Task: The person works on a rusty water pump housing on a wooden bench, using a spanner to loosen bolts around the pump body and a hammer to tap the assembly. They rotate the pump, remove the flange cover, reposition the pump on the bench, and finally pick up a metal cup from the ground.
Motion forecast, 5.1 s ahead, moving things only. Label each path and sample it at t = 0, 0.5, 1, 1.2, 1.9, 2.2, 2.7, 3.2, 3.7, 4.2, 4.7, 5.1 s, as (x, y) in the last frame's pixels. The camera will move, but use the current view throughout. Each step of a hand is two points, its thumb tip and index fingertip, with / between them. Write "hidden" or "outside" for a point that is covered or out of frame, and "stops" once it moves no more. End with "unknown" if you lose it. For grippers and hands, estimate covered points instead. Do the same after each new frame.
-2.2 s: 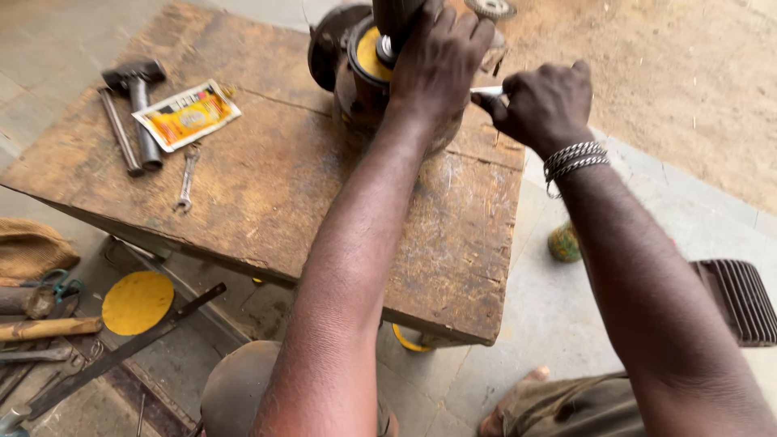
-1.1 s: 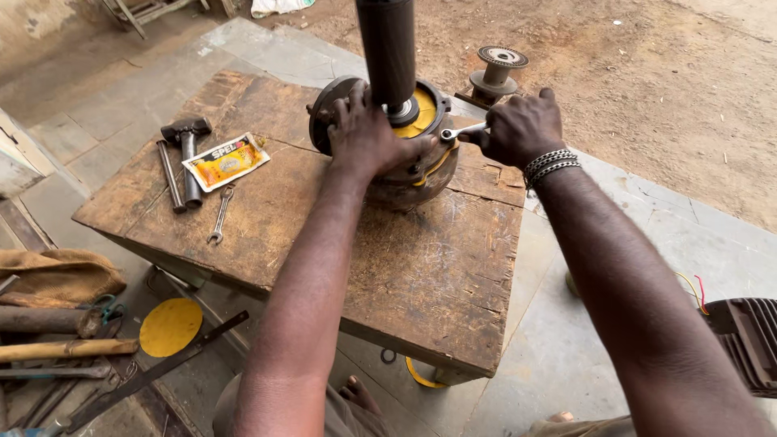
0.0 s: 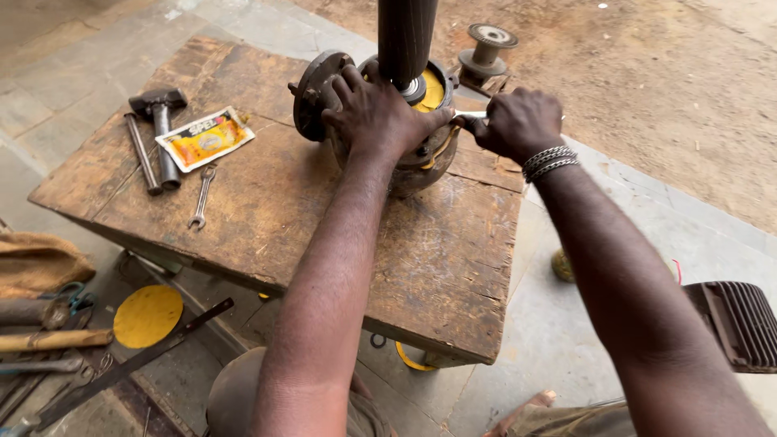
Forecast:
long steel combination spanner: (505, 118) (511, 103) (497, 86) (502, 89) (495, 91) (501, 97) (508, 115) (478, 168) (540, 134) (514, 88) (513, 102) (512, 114)
left hand: (447, 118)/(367, 61) (446, 118)/(371, 60) (448, 117)/(370, 61) (446, 116)/(370, 59) (443, 117)/(368, 61) (446, 117)/(365, 61) (442, 127)/(373, 52) (408, 137)/(377, 31) (460, 128)/(446, 105) (454, 130)/(445, 107) (452, 124)/(446, 108) (454, 125)/(442, 113)
right hand: (466, 120)/(510, 133) (476, 99)/(514, 122) (465, 101)/(514, 103) (460, 102)/(489, 107) (466, 110)/(490, 107) (469, 114)/(493, 119) (486, 122)/(494, 124) (445, 157)/(458, 167) (500, 111)/(507, 137) (471, 98)/(510, 114) (494, 112)/(532, 115) (487, 117)/(542, 123)

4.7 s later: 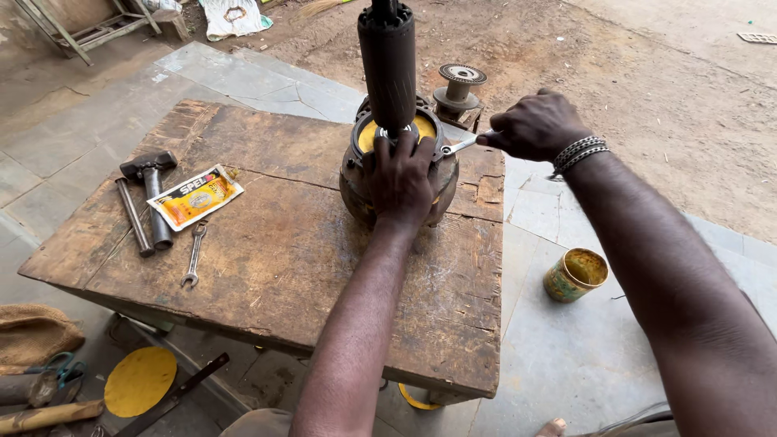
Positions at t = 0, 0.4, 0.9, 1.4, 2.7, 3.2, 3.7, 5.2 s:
long steel combination spanner: (492, 135) (493, 145) (492, 151) (484, 139) (497, 149) (492, 159) (465, 176) (184, 272)
left hand: (437, 161)/(429, 148) (439, 161)/(426, 152) (428, 156)/(412, 149) (437, 152)/(414, 151) (438, 150)/(416, 145) (439, 143)/(413, 125) (396, 221)/(381, 203) outside
right hand: (475, 145)/(511, 144) (469, 150)/(521, 152) (470, 153)/(513, 179) (476, 131)/(514, 140) (470, 154)/(505, 174) (456, 153)/(498, 168) (462, 178)/(469, 179) (420, 291)/(428, 265)

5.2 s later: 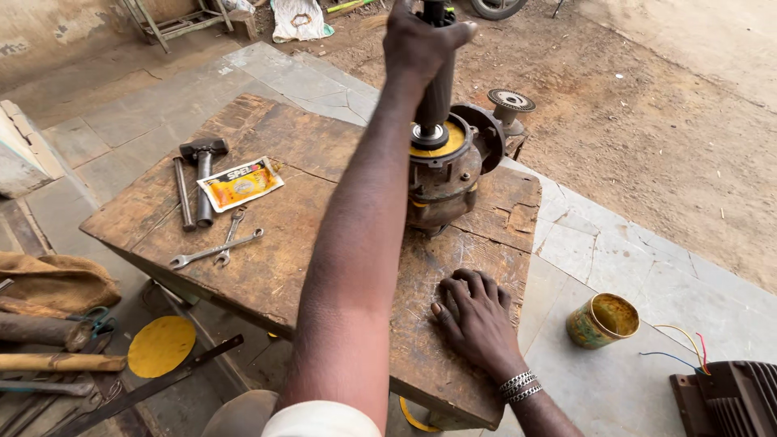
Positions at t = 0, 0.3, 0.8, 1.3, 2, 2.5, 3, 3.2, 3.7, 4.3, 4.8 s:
rusty water pump with rotor shaft: (431, 141) (433, 142) (426, 142) (428, 150) (455, 170) (466, 174) (449, 196) (441, 200) (450, 197) stops
left hand: (476, 23)/outside (480, 28)/outside (389, 74)/(380, 89) (404, 129)/(414, 124) (399, 154)/(394, 154) (420, 132)/(398, 116) (364, 246)/(328, 238) (366, 212)/(336, 195) (362, 216)/(363, 202) (360, 215)/(363, 198) (369, 212)/(367, 197)
right hand: (436, 308)/(447, 284) (434, 308)/(446, 284) (433, 309)/(448, 281) (431, 308)/(458, 256) (502, 194)/(502, 175) (518, 187)/(508, 174) (494, 167)/(478, 166) (547, 119)/(523, 117) (559, 94)/(454, 67) (610, 54)/(552, 46) (527, 275)/(443, 192)

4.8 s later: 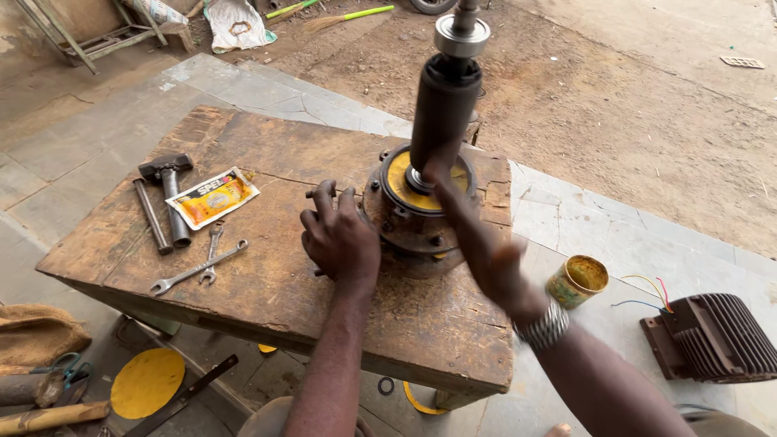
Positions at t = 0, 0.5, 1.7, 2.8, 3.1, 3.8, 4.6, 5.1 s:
rusty water pump with rotor shaft: (425, 185) (415, 184) (408, 183) (420, 181) (421, 182) (413, 180) (425, 181) (424, 181)
left hand: (351, 207)/(346, 193) (342, 181)/(327, 158) (518, 255)/(504, 219) outside outside (385, 15)/outside (401, 143)/(393, 153) (399, 146)/(393, 154)
right hand: (522, 235)/(430, 173) (469, 187)/(456, 178) (452, 196)/(449, 176) (449, 208)/(456, 187) (451, 210)/(457, 187) (452, 207)/(456, 190) outside outside

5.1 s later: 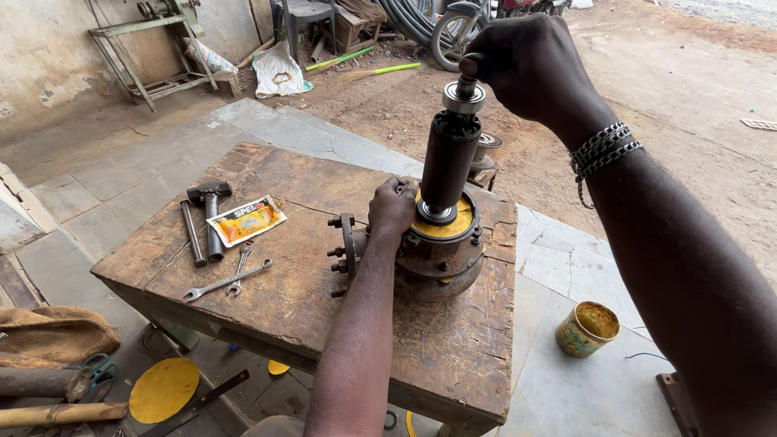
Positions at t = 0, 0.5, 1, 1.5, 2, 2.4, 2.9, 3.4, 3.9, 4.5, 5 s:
right hand: (465, 62)/(471, 58) (463, 59)/(469, 55) (464, 58)/(472, 54) (465, 59)/(473, 56) (475, 72)/(473, 55) (423, 161)/(438, 132) (456, 173)/(490, 118) (418, 182)/(481, 128) (531, 95)/(492, 89) (509, 243)/(424, 190) (481, 80)/(434, 83)

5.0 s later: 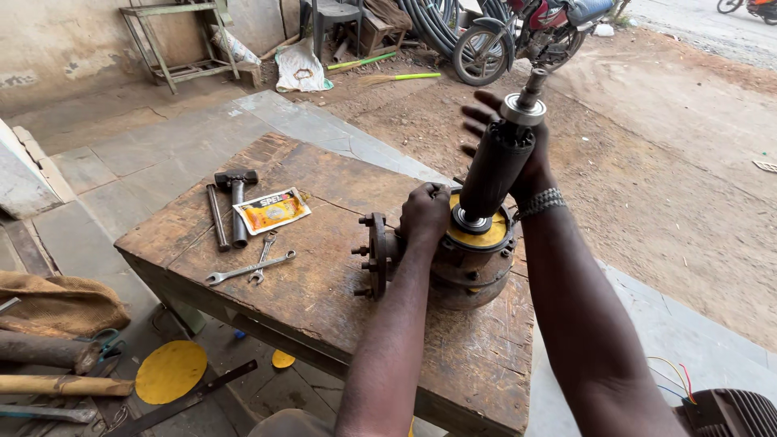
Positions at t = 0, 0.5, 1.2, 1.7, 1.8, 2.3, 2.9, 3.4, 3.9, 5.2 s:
rusty water pump with rotor shaft: (471, 225) (466, 226) (470, 225) (465, 222) (465, 224) (469, 226) (467, 233) (467, 234) (474, 241) (471, 206)
left hand: (447, 187)/(440, 190) (446, 185)/(443, 194) (445, 186)/(439, 189) (436, 190)/(432, 175) (412, 194)/(405, 174) (371, 197)/(382, 213) (392, 281)/(383, 295) (409, 310)/(395, 301) (482, 346)/(455, 352) (460, 193)/(446, 210)
right hand: (529, 95)/(478, 93) (520, 249)/(453, 218) (568, 265)/(485, 206) (508, 226)/(508, 209) (505, 229)/(507, 212) (508, 242)/(514, 217) (517, 222)/(505, 214) (446, 352)/(456, 312) (510, 332)/(510, 315) (493, 177)/(501, 195)

